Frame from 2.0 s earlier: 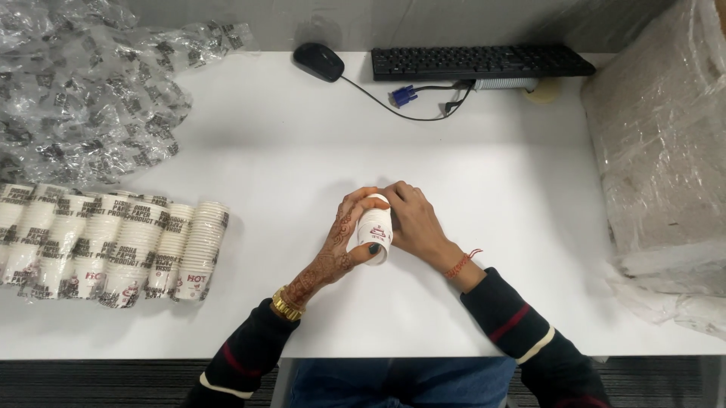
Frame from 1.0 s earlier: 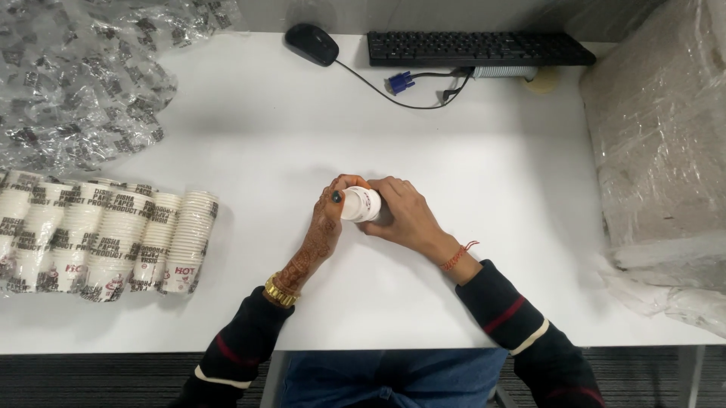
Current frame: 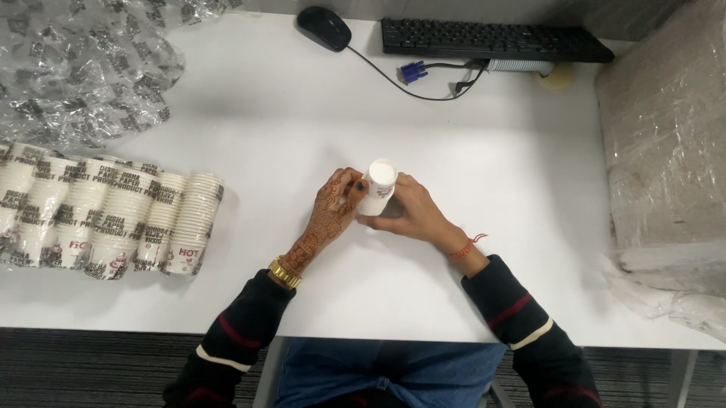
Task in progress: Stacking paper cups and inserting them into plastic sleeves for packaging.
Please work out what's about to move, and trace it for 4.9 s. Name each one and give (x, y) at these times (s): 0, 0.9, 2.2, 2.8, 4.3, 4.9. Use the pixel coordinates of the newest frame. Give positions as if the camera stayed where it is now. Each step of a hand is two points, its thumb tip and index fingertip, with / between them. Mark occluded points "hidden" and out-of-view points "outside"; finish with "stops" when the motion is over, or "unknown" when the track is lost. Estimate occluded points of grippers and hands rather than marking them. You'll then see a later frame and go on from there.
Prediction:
stack of white paper cups: (378, 187) (388, 180) (390, 175) (400, 174) (400, 174) (409, 178)
clear printed plastic sleeve: hidden hidden (348, 126) (382, 135) (458, 63) (455, 83)
left hand: (364, 182)/(362, 181) (290, 142)/(279, 125) (316, 139)/(316, 121) (333, 147)/(328, 121) (425, 215)/(426, 180) (410, 210)/(404, 157)
right hand: (361, 227)/(362, 185) (381, 203)/(393, 182) (387, 202)/(397, 155) (446, 155)/(441, 143) (440, 161)/(447, 170) (447, 161)/(449, 170)

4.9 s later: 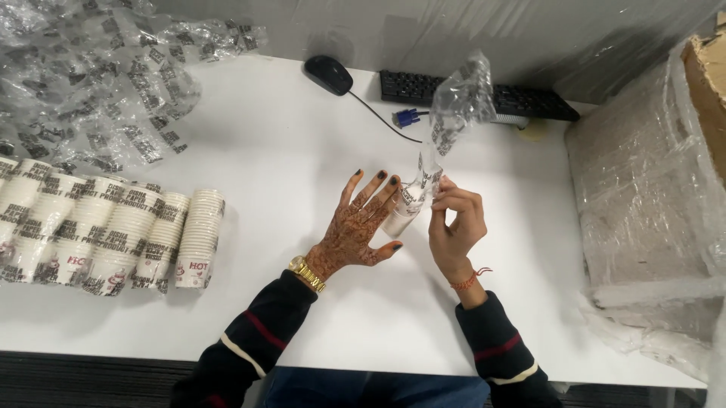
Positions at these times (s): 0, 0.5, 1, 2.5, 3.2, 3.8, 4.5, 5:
stack of white paper cups: (406, 207) (403, 209) (400, 206) (398, 205) (402, 207) (408, 206) (393, 197) (415, 196)
clear printed plastic sleeve: (447, 127) (445, 133) (432, 147) (401, 192) (401, 203) (401, 204) (387, 198) (410, 199)
left hand: (404, 240)/(400, 190) (397, 233)/(396, 191) (394, 232)/(390, 195) (387, 240)/(367, 224) (385, 234)/(385, 211) (393, 237)/(391, 195) (383, 217)/(363, 177) (401, 247)/(395, 212)
right hand: (439, 195)/(441, 204) (429, 201)/(435, 199) (420, 203)/(429, 202) (409, 232)/(416, 218) (393, 241)/(401, 210) (397, 232)/(402, 200) (388, 248)/(410, 193) (416, 224)/(432, 209)

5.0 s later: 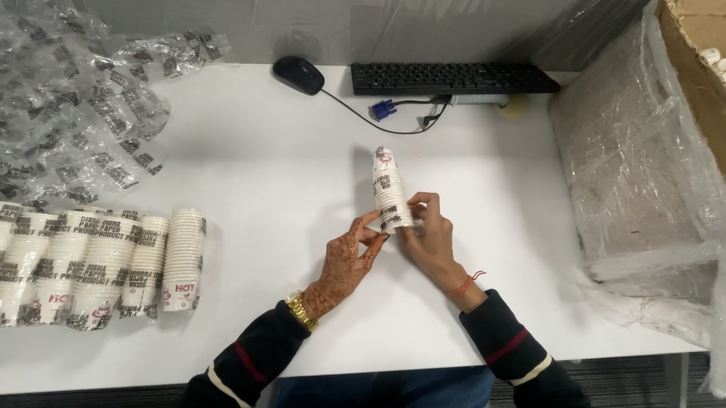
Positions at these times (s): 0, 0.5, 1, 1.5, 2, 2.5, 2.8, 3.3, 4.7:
stack of white paper cups: (390, 190) (390, 196) (373, 200) (357, 191) (361, 196) (368, 203) (362, 208) (368, 224) (179, 256)
clear printed plastic sleeve: (390, 193) (391, 201) (376, 204) (358, 195) (361, 196) (368, 203) (362, 208) (368, 224) (179, 256)
left hand: (386, 242)/(376, 208) (398, 268)/(402, 261) (380, 243)/(381, 209) (363, 230)/(357, 198) (374, 238)/(379, 215) (368, 238)/(370, 229) (384, 248)/(385, 235) (394, 259)/(392, 212) (181, 237)/(153, 196)
right hand: (399, 217)/(413, 201) (392, 222)/(412, 213) (391, 229)/(403, 216) (370, 243)/(376, 215) (385, 229)/(385, 224) (377, 237)/(388, 198) (383, 239)/(379, 209) (400, 234)/(393, 209) (387, 222)/(390, 206)

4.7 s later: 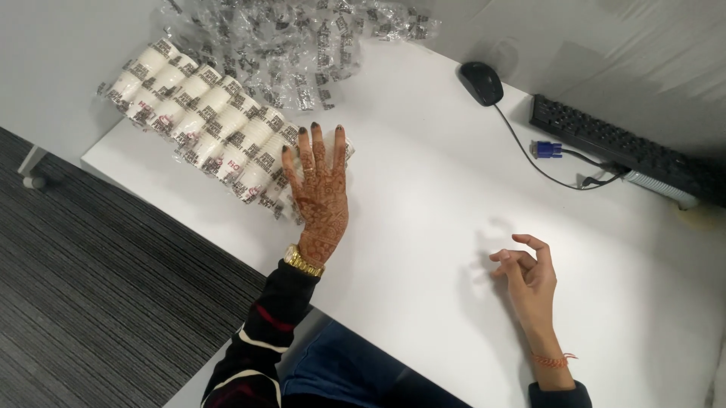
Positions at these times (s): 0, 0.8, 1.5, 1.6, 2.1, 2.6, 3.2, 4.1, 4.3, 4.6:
stack of white paper cups: (322, 184) (320, 188) (306, 199) (306, 201) (322, 191) stops
clear printed plastic sleeve: (322, 184) (320, 188) (306, 199) (306, 201) (322, 191) stops
left hand: (328, 169)/(335, 127) (354, 182)/(355, 152) (347, 196)/(346, 166) (351, 199)/(357, 166) (452, 254)/(469, 231) (484, 256)/(496, 236) stops
right hand: (504, 253)/(514, 240) (503, 252)/(514, 240) (503, 253)/(515, 239) (503, 253)/(515, 239) (508, 252)/(515, 240) (501, 261)/(504, 247) outside outside outside outside

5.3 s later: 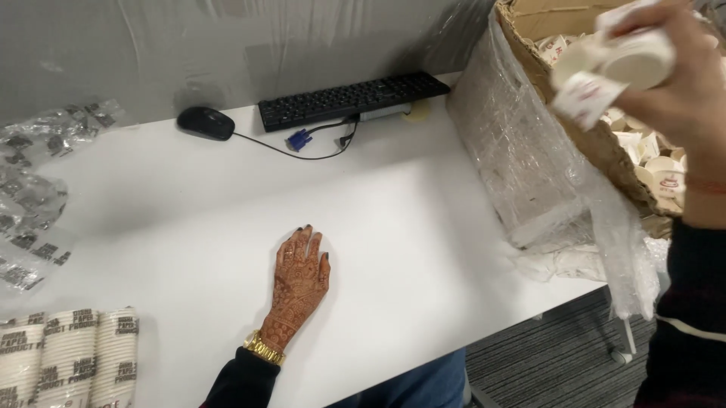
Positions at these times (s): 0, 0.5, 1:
handful of loose paper cups: (609, 65) (425, 127) (427, 131)
right hand: (588, 85)/(621, 25) (458, 145)/(450, 108) (600, 143)/(599, 101)

